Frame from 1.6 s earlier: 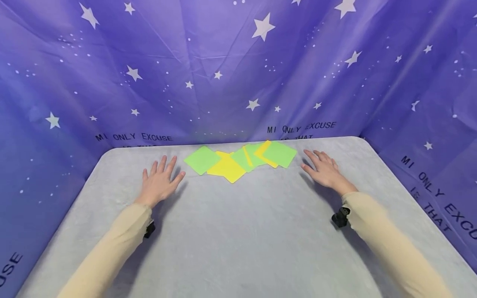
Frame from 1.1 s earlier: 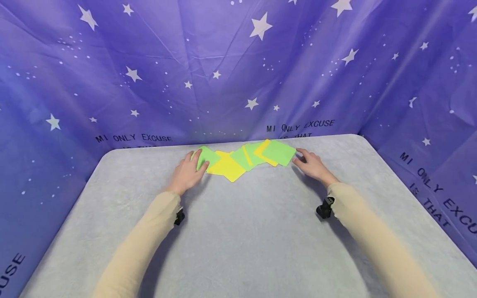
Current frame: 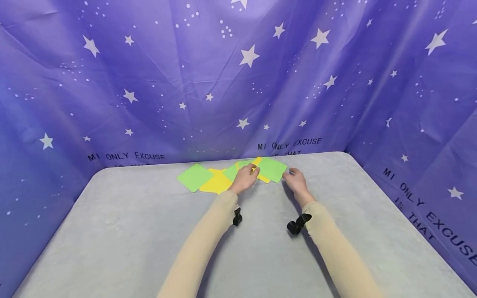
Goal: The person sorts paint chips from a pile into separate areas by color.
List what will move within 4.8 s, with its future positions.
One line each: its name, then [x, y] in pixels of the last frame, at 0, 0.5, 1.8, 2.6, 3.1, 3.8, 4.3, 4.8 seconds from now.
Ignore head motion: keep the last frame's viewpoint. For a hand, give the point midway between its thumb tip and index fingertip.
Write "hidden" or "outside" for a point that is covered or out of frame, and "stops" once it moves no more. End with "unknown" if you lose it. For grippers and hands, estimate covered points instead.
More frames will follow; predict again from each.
green paint chip: [272, 170] [271, 169] [269, 177] [261, 184] [253, 200] [244, 216] [238, 222] [221, 227]
left hand: [262, 167] [259, 170] [260, 179] [250, 183] [240, 202] [230, 219] [223, 226] [207, 230]
right hand: [293, 172] [292, 173] [287, 180] [279, 186] [271, 199] [263, 213] [258, 220] [243, 223]

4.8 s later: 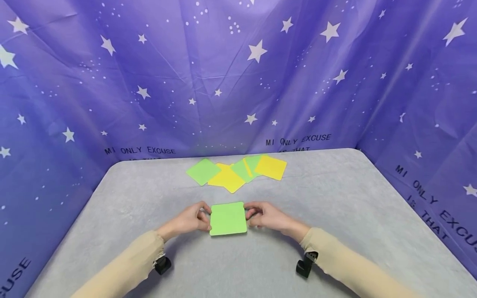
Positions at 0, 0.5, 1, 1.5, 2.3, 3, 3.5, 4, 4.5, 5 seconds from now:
green paint chip: [228, 219] [204, 220] [186, 219] stops
yellow paint chip: [271, 167] [271, 167] [271, 167] [271, 167] [271, 167] [269, 166] [267, 169] [269, 173] [271, 176] [272, 177]
left hand: [214, 222] [188, 226] [179, 220] [215, 197] [250, 175] [263, 164] [262, 167] [260, 170] [262, 176] [263, 179]
right hand: [249, 217] [224, 220] [239, 209] [272, 190] [294, 171] [290, 170] [286, 170] [288, 174] stops

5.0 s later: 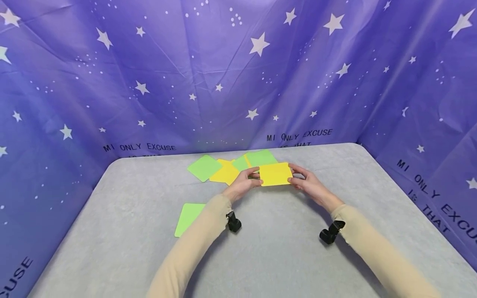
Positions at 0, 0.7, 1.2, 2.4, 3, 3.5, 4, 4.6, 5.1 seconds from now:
yellow paint chip: [275, 174] [278, 185] [278, 196] [283, 202] stops
green paint chip: [262, 158] [262, 158] [262, 158] [262, 158] [262, 158] [262, 158] [262, 158] [262, 158] [259, 146]
left hand: [265, 176] [268, 187] [268, 198] [272, 203] [276, 202] [269, 188] [264, 177] [260, 169] [259, 168]
right hand: [293, 173] [295, 185] [294, 197] [299, 203] [301, 200] [298, 186] [292, 173] [284, 163] [282, 160]

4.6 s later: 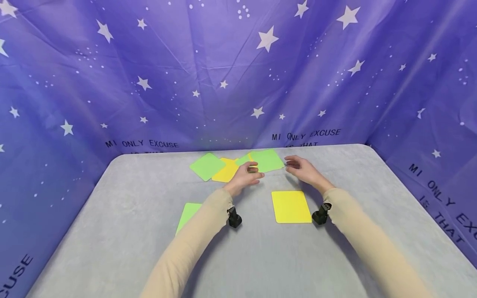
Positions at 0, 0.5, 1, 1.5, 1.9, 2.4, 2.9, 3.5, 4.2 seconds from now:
green paint chip: [267, 161] [267, 160] [268, 159] [271, 163] [269, 167] [259, 171] [241, 173] [225, 178] [210, 187]
left hand: [265, 170] [263, 168] [262, 167] [258, 169] [256, 170] [247, 174] [228, 179] [210, 181] [197, 192]
right hand: [290, 164] [288, 161] [289, 160] [288, 165] [287, 171] [277, 172] [260, 175] [244, 182] [231, 190]

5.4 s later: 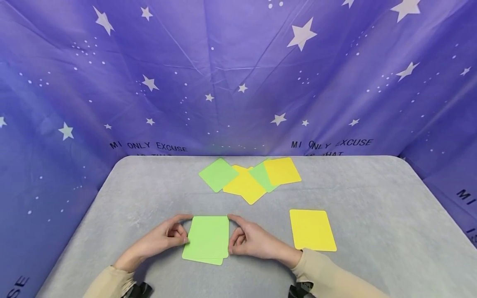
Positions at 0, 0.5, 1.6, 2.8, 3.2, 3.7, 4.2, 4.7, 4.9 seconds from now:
green paint chip: [208, 237] [205, 227] stops
yellow paint chip: [282, 171] [282, 171] [282, 171] [288, 177] [292, 180] [298, 186] [303, 194] [309, 200] [312, 206]
left hand: [192, 229] [207, 216] [267, 186] [272, 173] [273, 176] [279, 184] [286, 189] [293, 194] [296, 200]
right hand: [231, 234] [244, 229] [307, 190] [309, 175] [310, 180] [317, 186] [321, 193] [328, 200] [331, 205]

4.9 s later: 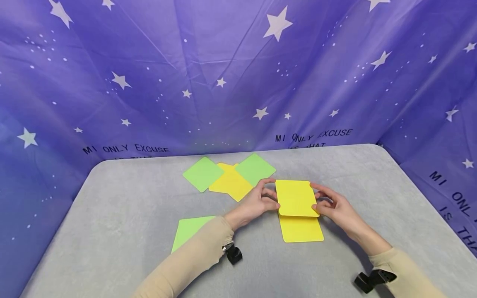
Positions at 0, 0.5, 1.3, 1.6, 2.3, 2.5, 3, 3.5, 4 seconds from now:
yellow paint chip: [297, 199] [300, 210] [296, 217] stops
left hand: [282, 194] [285, 205] [269, 205] [261, 202] [244, 188] [244, 184] [243, 179] stops
right hand: [316, 196] [319, 205] [324, 206] [320, 203] [302, 190] [294, 185] [278, 170] [272, 162] [277, 168]

